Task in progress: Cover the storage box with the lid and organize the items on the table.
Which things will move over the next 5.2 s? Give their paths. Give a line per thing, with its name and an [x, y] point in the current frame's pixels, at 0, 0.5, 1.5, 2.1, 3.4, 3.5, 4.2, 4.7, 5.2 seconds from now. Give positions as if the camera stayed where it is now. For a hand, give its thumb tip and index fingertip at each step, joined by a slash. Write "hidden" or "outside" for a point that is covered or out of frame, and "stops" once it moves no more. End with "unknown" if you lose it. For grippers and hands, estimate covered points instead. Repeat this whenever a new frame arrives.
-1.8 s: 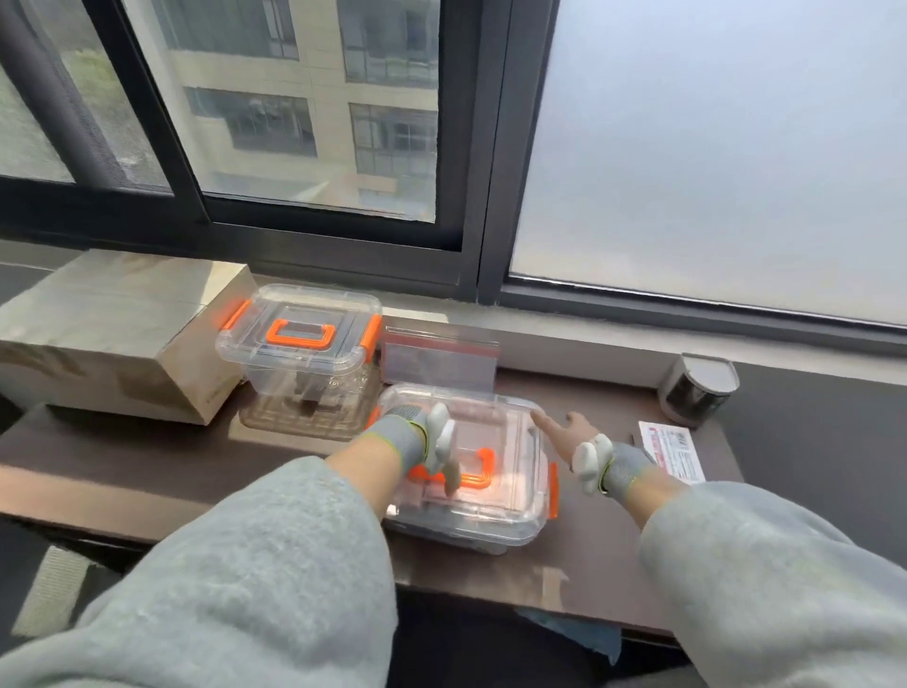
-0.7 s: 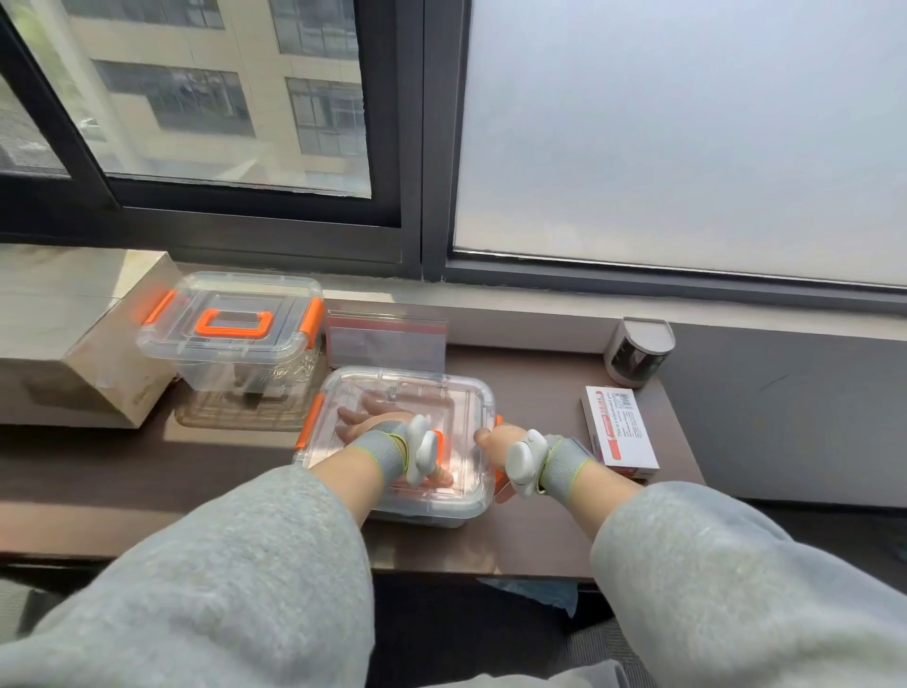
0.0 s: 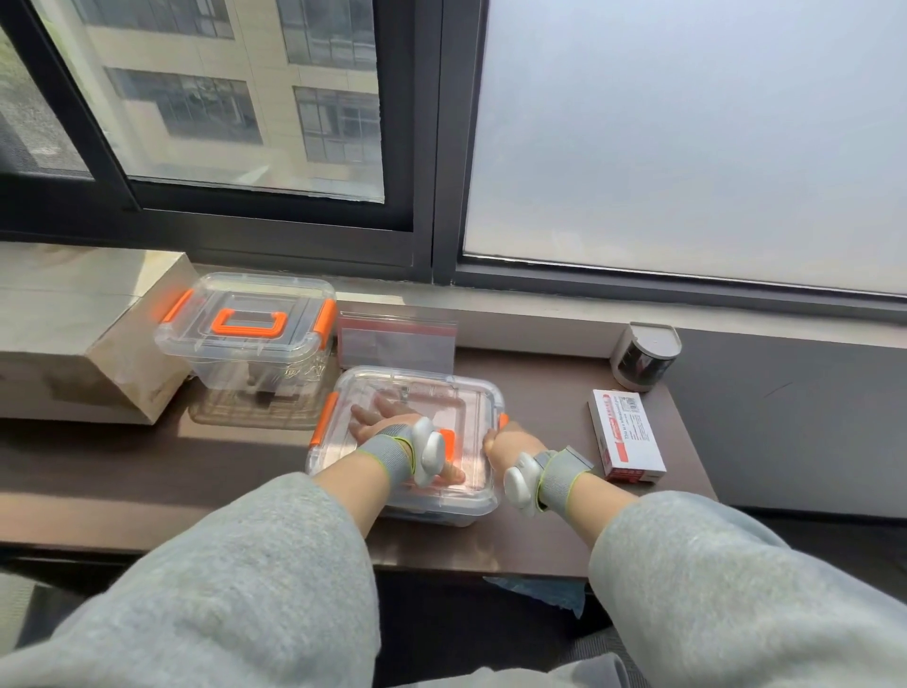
clear storage box with orange-handled lid: [411, 444] [422, 440] [347, 287] [256, 274] stops
small white and red carton: [628, 436] [628, 436] [628, 436] [628, 436] [628, 436] [628, 436] [624, 431] [610, 421] [602, 350]
left hand: [466, 478]/[381, 394] [343, 434]/[316, 422] [204, 266]/[203, 277] [140, 262]/[131, 247] [320, 393]/[328, 395] [360, 414]/[367, 415] [601, 446]/[606, 453] [608, 452]/[604, 458] [601, 320]/[593, 333]
right hand: [490, 433]/[500, 444] [492, 443]/[495, 440] [409, 263]/[416, 291] [299, 273]/[295, 273] unknown

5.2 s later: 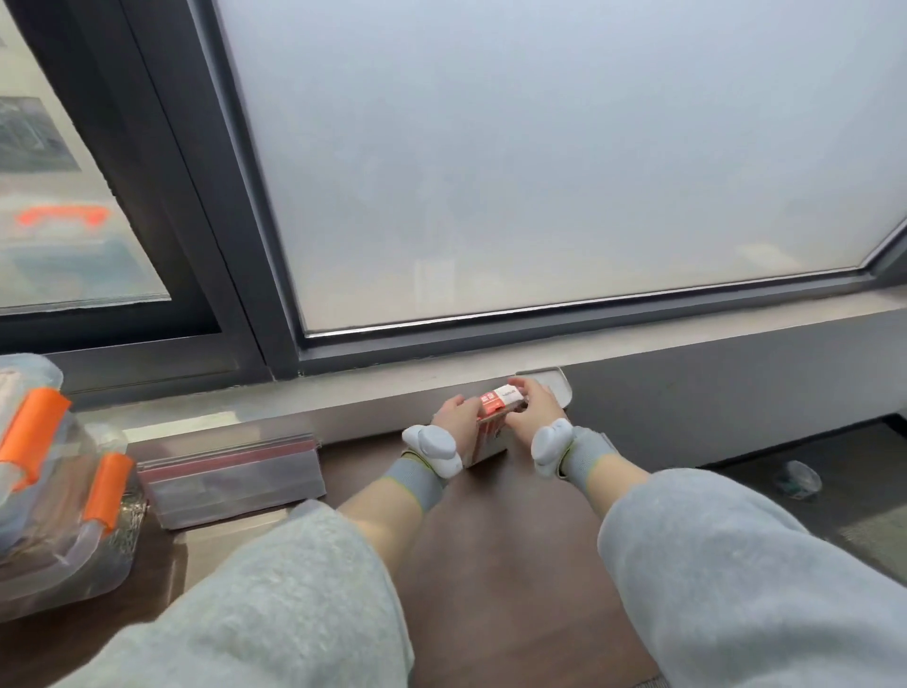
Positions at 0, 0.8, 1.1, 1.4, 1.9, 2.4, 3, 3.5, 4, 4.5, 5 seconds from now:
small white and red carton: [493, 421] [486, 375] [491, 390] [494, 390] [486, 439] [488, 436] [502, 421] [502, 420] [508, 419] [512, 425] [507, 428]
left hand: [482, 403]/[478, 411] [482, 386]/[483, 370] [489, 404]/[473, 403] [492, 410]/[494, 393] [478, 453]/[484, 451] [497, 463]/[500, 475] [511, 453]/[511, 441] [512, 446]/[513, 437] [514, 441]/[519, 435] [511, 452]/[516, 457] [557, 532]/[563, 555]
right hand: [512, 416]/[508, 384] [509, 392]/[514, 365] [528, 417]/[525, 384] [515, 420]/[526, 380] [513, 444]/[516, 448] [504, 475]/[508, 465] [515, 461]/[520, 450] [516, 464]/[522, 450] [517, 467]/[524, 447] [519, 475]/[528, 444] [591, 581]/[602, 567]

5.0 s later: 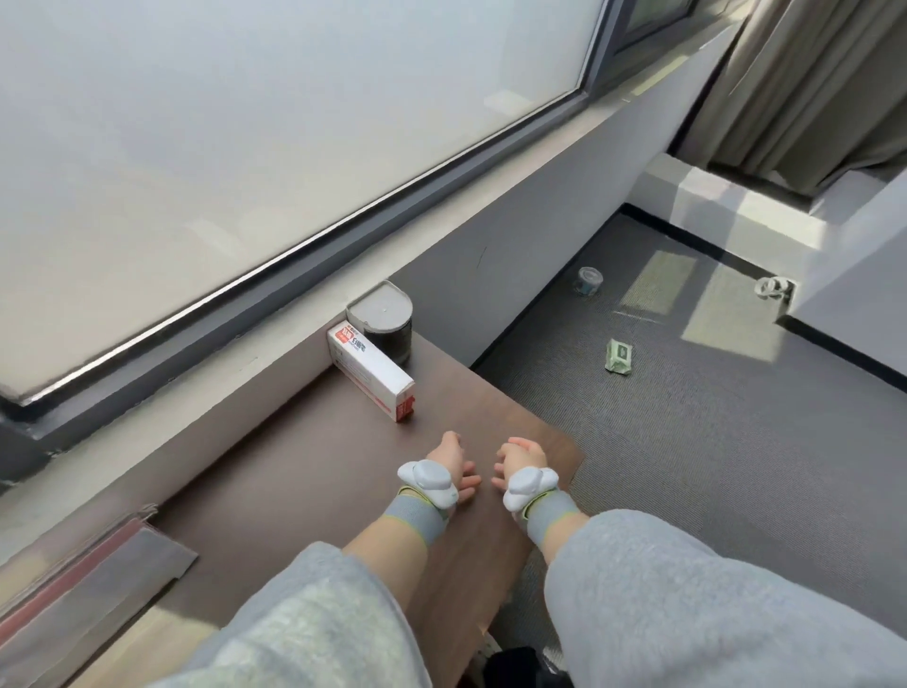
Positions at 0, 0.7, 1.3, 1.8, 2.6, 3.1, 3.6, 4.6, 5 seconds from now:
roll of black trash bags: hidden [697, 586] [697, 586] [697, 586] [697, 586] [700, 583] [798, 554] [836, 416] [849, 391]
left hand: [460, 437]/[473, 451] [675, 521]/[675, 534] outside outside [743, 563]/[730, 572] [706, 560]/[696, 565] [785, 514]/[778, 519] [848, 393]/[833, 392] [867, 344]/[837, 353]
right hand: [503, 457]/[505, 439] [756, 604]/[760, 602] outside outside [781, 596]/[790, 592] [694, 595]/[700, 606] [794, 545]/[794, 562] [836, 411]/[839, 409] [889, 410]/[836, 358]

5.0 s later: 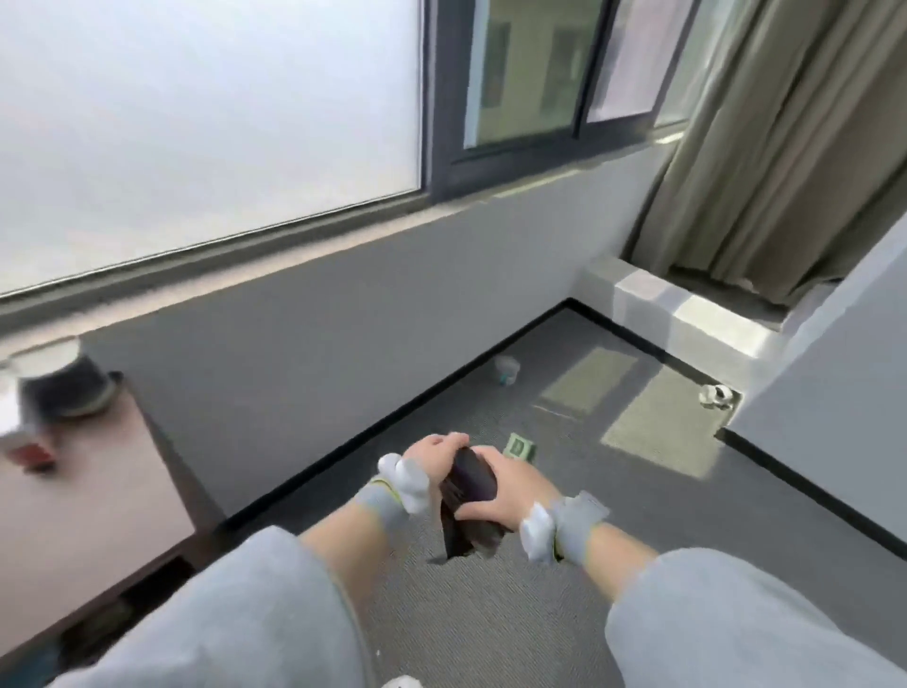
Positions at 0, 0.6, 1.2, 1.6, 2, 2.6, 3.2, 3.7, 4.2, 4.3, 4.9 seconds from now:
roll of black trash bags: [472, 489] [174, 479] outside outside outside outside outside outside outside outside outside
left hand: [468, 434]/[465, 444] [161, 467]/[144, 421] outside outside outside outside outside outside outside outside outside
right hand: [453, 512]/[465, 449] [188, 452]/[191, 435] outside outside outside outside outside outside outside outside outside

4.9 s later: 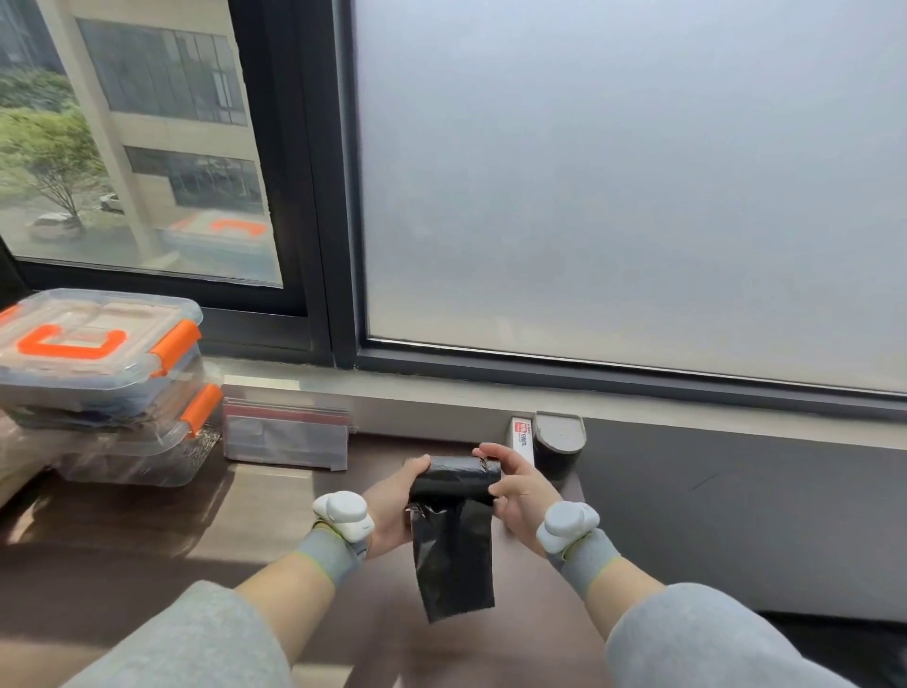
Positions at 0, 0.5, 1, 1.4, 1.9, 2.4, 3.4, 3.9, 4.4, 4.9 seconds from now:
small white and red carton: [522, 441] [522, 441] [522, 441] [522, 441] [522, 441] [522, 441] [522, 441] [524, 459] [532, 457] [537, 457]
roll of black trash bags: [456, 482] [459, 497] [462, 508] [468, 517] [476, 521] [466, 538] [555, 492] [551, 467] [558, 465] [567, 470]
left hand: [434, 457]/[449, 480] [440, 468]/[451, 489] [455, 492]/[464, 489] [455, 489]/[460, 523] [456, 528]/[463, 507] [448, 520]/[450, 534] [510, 501]/[501, 501] [530, 493]/[507, 469] [527, 481]/[532, 482] [545, 511]/[539, 516]
right hand: [487, 494]/[474, 448] [470, 480]/[470, 464] [473, 480]/[461, 484] [480, 491]/[469, 503] [498, 497]/[498, 485] [487, 538]/[483, 513] [579, 497]/[547, 475] [561, 473]/[535, 451] [553, 471]/[535, 441] [568, 478]/[565, 443]

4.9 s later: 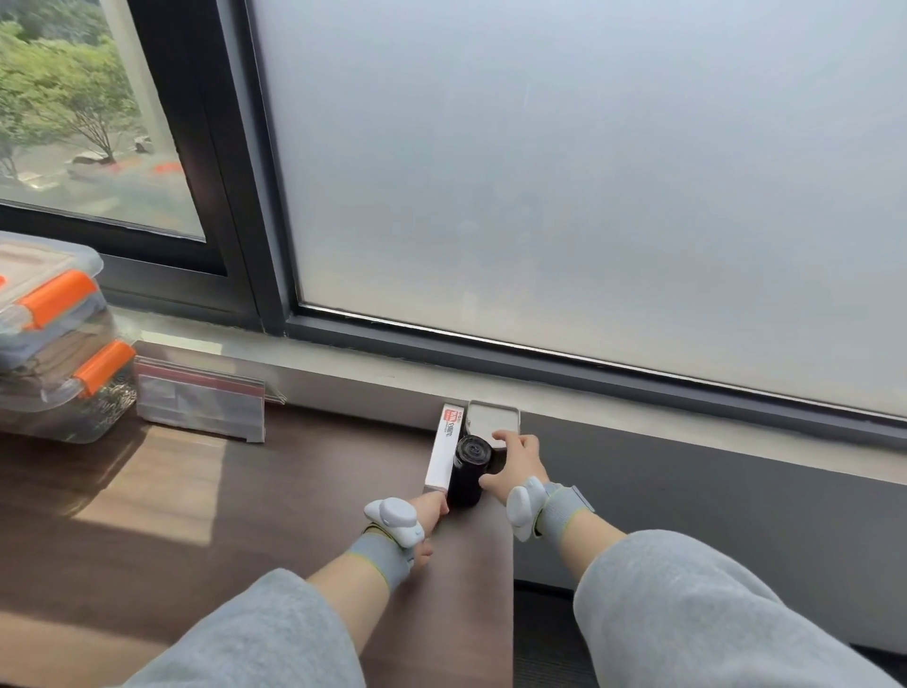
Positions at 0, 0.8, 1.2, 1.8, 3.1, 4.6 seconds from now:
small white and red carton: [444, 451] [451, 470] hidden hidden hidden hidden
left hand: [448, 509]/[445, 513] outside outside unknown
right hand: [484, 475]/[491, 436] outside outside unknown

